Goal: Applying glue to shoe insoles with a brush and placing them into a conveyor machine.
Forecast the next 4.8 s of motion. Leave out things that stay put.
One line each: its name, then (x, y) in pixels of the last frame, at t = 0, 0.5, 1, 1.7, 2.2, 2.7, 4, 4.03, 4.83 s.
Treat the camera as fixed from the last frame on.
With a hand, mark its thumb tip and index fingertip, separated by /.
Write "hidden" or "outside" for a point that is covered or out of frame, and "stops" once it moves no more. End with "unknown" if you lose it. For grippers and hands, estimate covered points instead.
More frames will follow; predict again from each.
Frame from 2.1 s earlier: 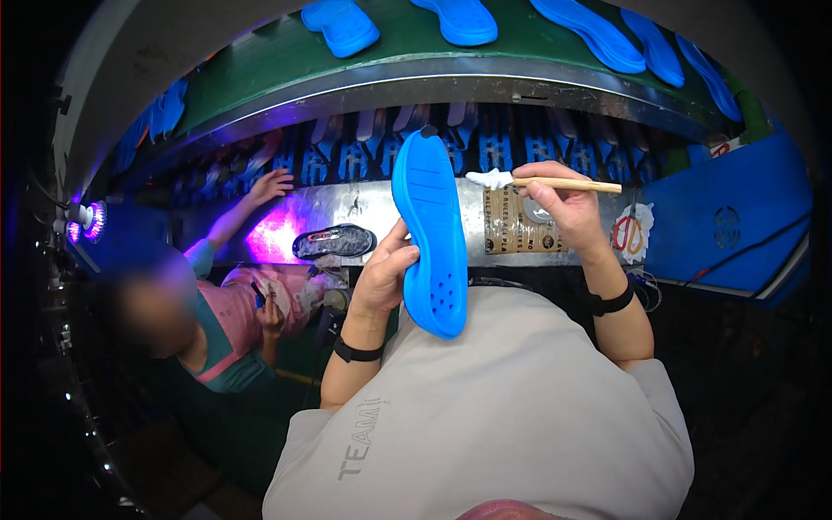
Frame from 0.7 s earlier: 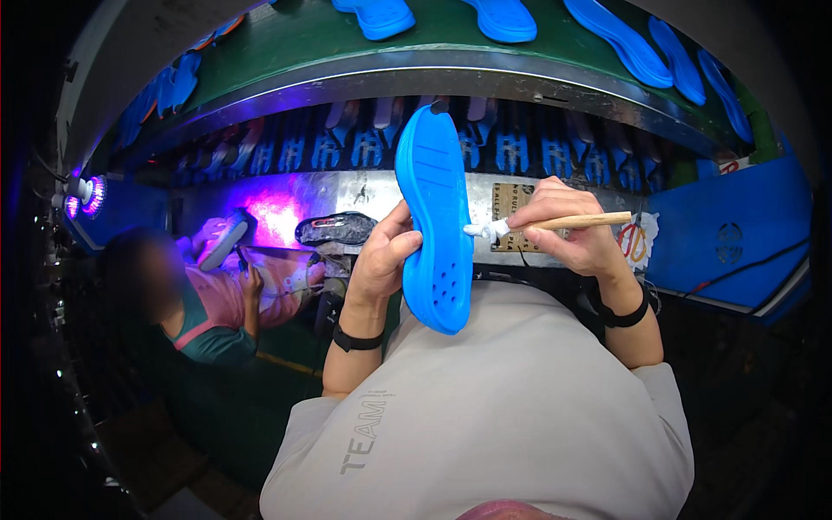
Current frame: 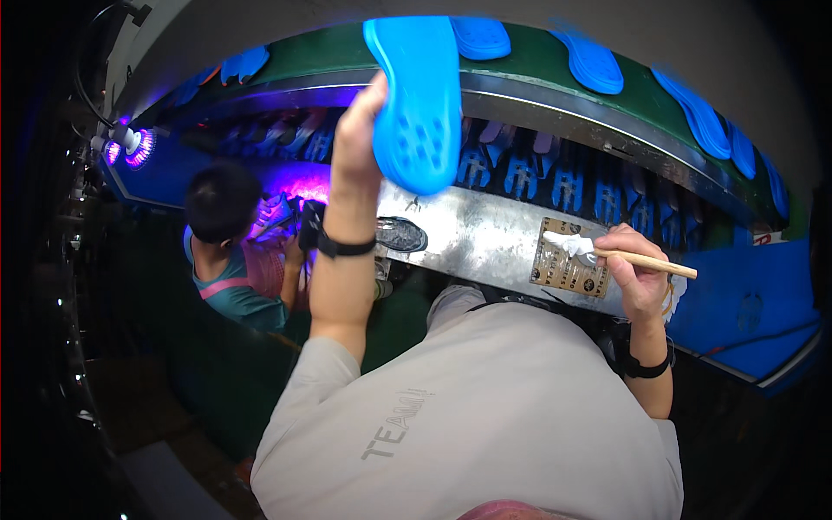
wooden glue brush with white tip: (619, 256) (635, 249) (620, 245) (620, 249) (605, 245) (612, 236) (597, 269) (596, 266) (605, 282)
blue shoe insole: (419, 97) hidden hidden (437, 32) stops
blue shoe insole: hidden hidden hidden (342, 81) (368, 127) (464, 208) (492, 213) (492, 214) (488, 203)
left hand: (385, 85)/(427, 70) outside (314, 41)/(314, 37) (329, 105)/(343, 102) (351, 159)/(389, 124) (448, 246)/(473, 205) (485, 267)/(490, 208) (487, 268)/(493, 208) (488, 272)/(493, 201)
right hand: (606, 264)/(598, 246) (622, 247)/(618, 238) (607, 246)/(603, 241) (608, 250)/(608, 246) (601, 247)/(601, 245) (598, 238)/(594, 229) (576, 276)/(568, 270) (575, 273)/(567, 267) (581, 289)/(575, 280)

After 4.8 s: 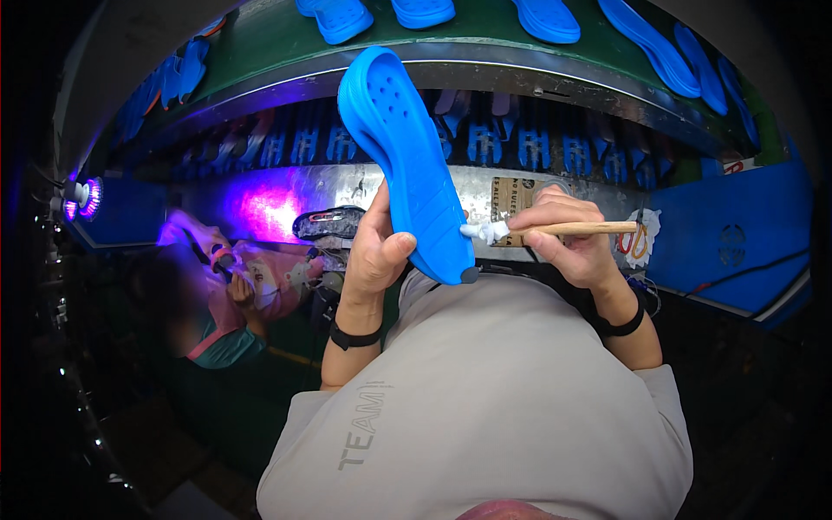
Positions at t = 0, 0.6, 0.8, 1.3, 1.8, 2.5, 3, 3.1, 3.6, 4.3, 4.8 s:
wooden glue brush with white tip: (551, 229) (572, 212) (576, 205) (568, 206) (559, 207) (577, 197) (583, 195) (585, 199) (536, 186) (533, 178) (525, 231)
blue shoe insole: (189, 70) (189, 70) (189, 70) (189, 70) (189, 70) (298, 202) (403, 257) (403, 252) (421, 229) (424, 244) (411, 228)
left hand: (415, 238)/(421, 166) (404, 228)/(417, 161) (364, 213)/(412, 173) (198, 25)/outside (189, 91)/(195, 93) (206, 171)/(202, 183) (353, 255)/(417, 220) (370, 264)/(423, 229) (401, 246)/(425, 209) (406, 261)/(433, 219) (402, 254)/(416, 200)
right hand: (526, 240)/(517, 231) (551, 227)/(541, 214) (561, 213)/(551, 201) (558, 209)/(550, 200) (545, 208)/(539, 201) (570, 197)/(570, 197) (573, 197)/(572, 194) (574, 198)/(575, 193) (517, 193)/(506, 180) (512, 186)/(504, 175) (503, 240)/(496, 233)

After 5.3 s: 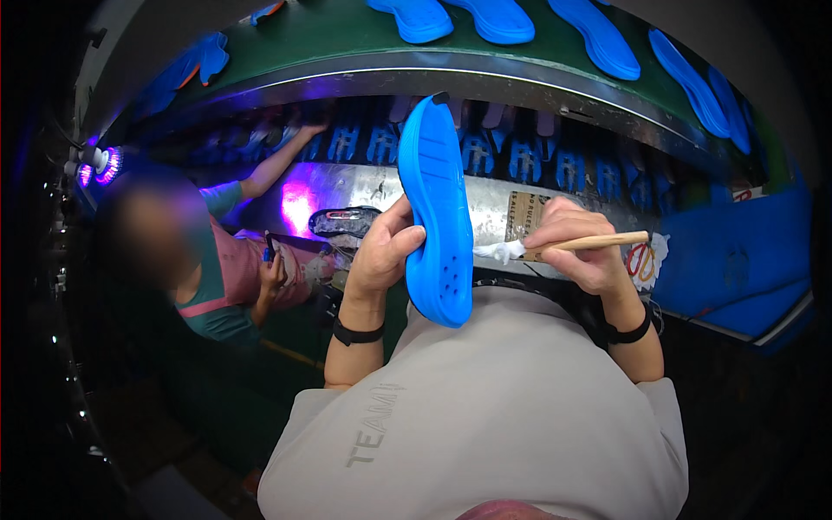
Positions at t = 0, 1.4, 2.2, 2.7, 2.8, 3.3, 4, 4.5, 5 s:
wooden glue brush with white tip: (563, 244) (596, 212) (600, 216) (567, 189) (559, 181) (550, 197) (563, 224) (553, 221) (555, 206)
blue shoe insole: (437, 211) hidden (355, 11) stops
blue shoe insole: (211, 57) hidden (304, 97) (437, 161) (449, 171) (455, 173) (454, 152) stops
left hand: (422, 232)/(439, 191) (243, 61)/(238, 50) (268, 128)/(317, 96) (441, 233)/(434, 164) (454, 243)/(448, 172) (452, 246)/(459, 178) (456, 236)/(449, 161) (456, 241)/(441, 156) (458, 246)/(446, 158)
right hand: (543, 256)/(533, 244) (582, 211)/(581, 210) (592, 216)/(591, 213) (553, 192)/(544, 181) (542, 185)/(533, 173) (530, 202)/(523, 192) (543, 233)/(534, 225) (532, 222)/(527, 214) (533, 211)/(526, 204)

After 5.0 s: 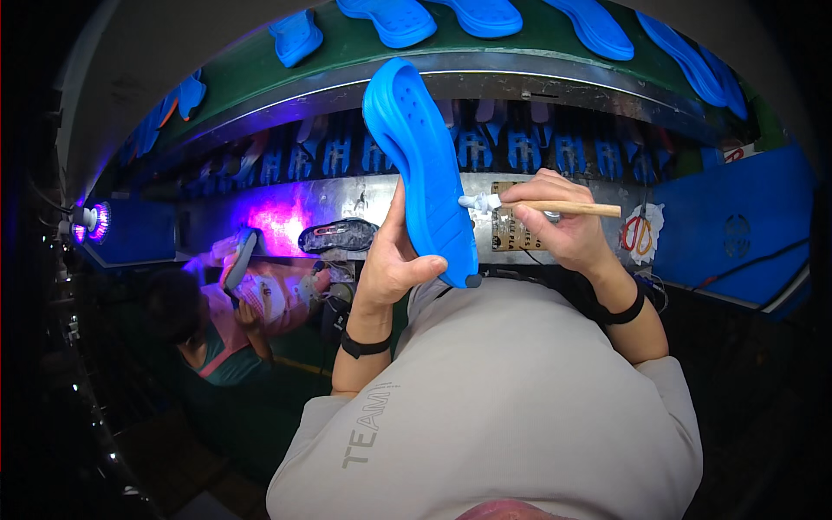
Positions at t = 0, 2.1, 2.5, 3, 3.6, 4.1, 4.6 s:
wooden glue brush with white tip: (541, 205) (564, 204) (571, 202) (568, 201) (580, 196) (538, 191) (543, 185)
blue shoe insole: (191, 94) hidden (185, 123) (324, 229) (420, 230) (441, 237) (435, 248)
left hand: (447, 263)/(423, 169) (186, 89)/(202, 77) (187, 116)/(187, 129) (251, 191)/(235, 171) (406, 251)/(422, 216) (431, 257)/(445, 215) (430, 264)/(448, 222)
right hand: (519, 213)/(511, 207) (556, 207)/(549, 200) (556, 202)/(553, 198) (560, 204)/(561, 203) (565, 195)/(563, 189) (522, 195)/(513, 183) (525, 193)/(517, 183)

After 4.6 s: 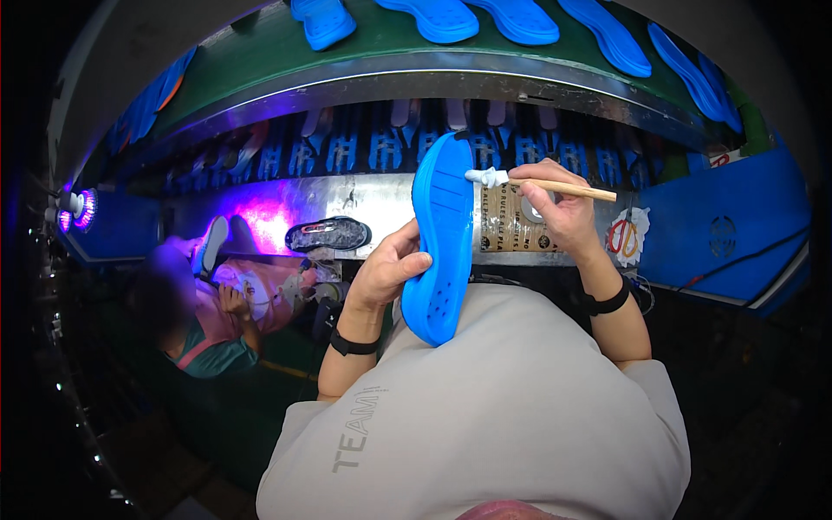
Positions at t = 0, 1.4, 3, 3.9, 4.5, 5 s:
wooden glue brush with white tip: (541, 185) (561, 218) (541, 219) (534, 210) stops
blue shoe insole: (441, 239) (371, 201) hidden hidden hidden hidden
left hand: (428, 258)/(444, 218) (346, 208)/(395, 184) (343, 54)/(323, 41) (330, 69)/(321, 56) (318, 76)/(316, 59) (325, 70)/(320, 52)
right hand: (523, 192)/(515, 182) (557, 229)/(537, 219) (548, 226)/(544, 205) (531, 281)/(530, 272) (505, 315)/(510, 318) (503, 296)/(511, 287)

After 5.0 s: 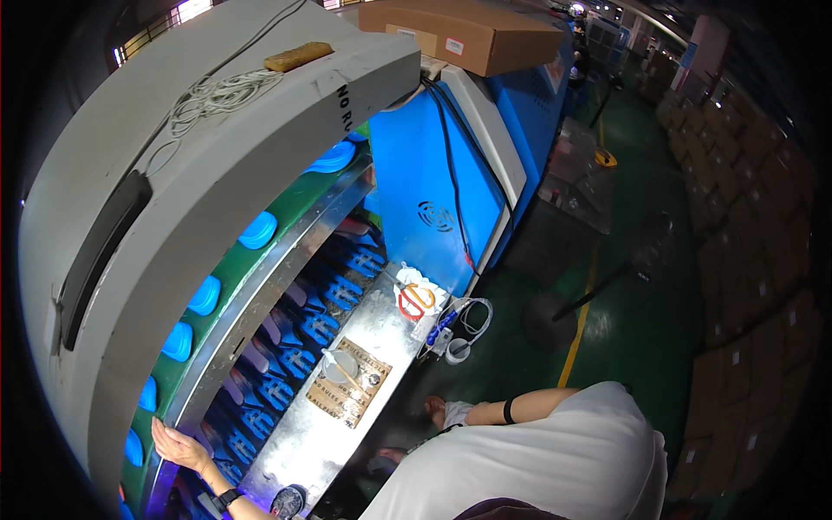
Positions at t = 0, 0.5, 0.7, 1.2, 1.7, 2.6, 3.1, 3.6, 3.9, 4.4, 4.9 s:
left hand: (166, 425)/(154, 415) (161, 425)/(150, 416) (159, 425)/(148, 417) (153, 419)/(139, 414) (371, 469)/(365, 464) (459, 455)/(455, 455) (477, 460)/(469, 460) (471, 459)/(465, 459) (473, 458)/(466, 456) (471, 457)/(465, 456) (458, 447)/(454, 446)
right hand: (431, 412)/(428, 400) (466, 425)/(465, 419) (460, 426)/(452, 420) (452, 429)/(440, 421) (448, 427)/(437, 422) (448, 435)/(446, 421) (461, 425)/(459, 416) (458, 432)/(458, 424) (460, 428)/(459, 420) (462, 430)/(459, 425) (461, 437)/(457, 430)

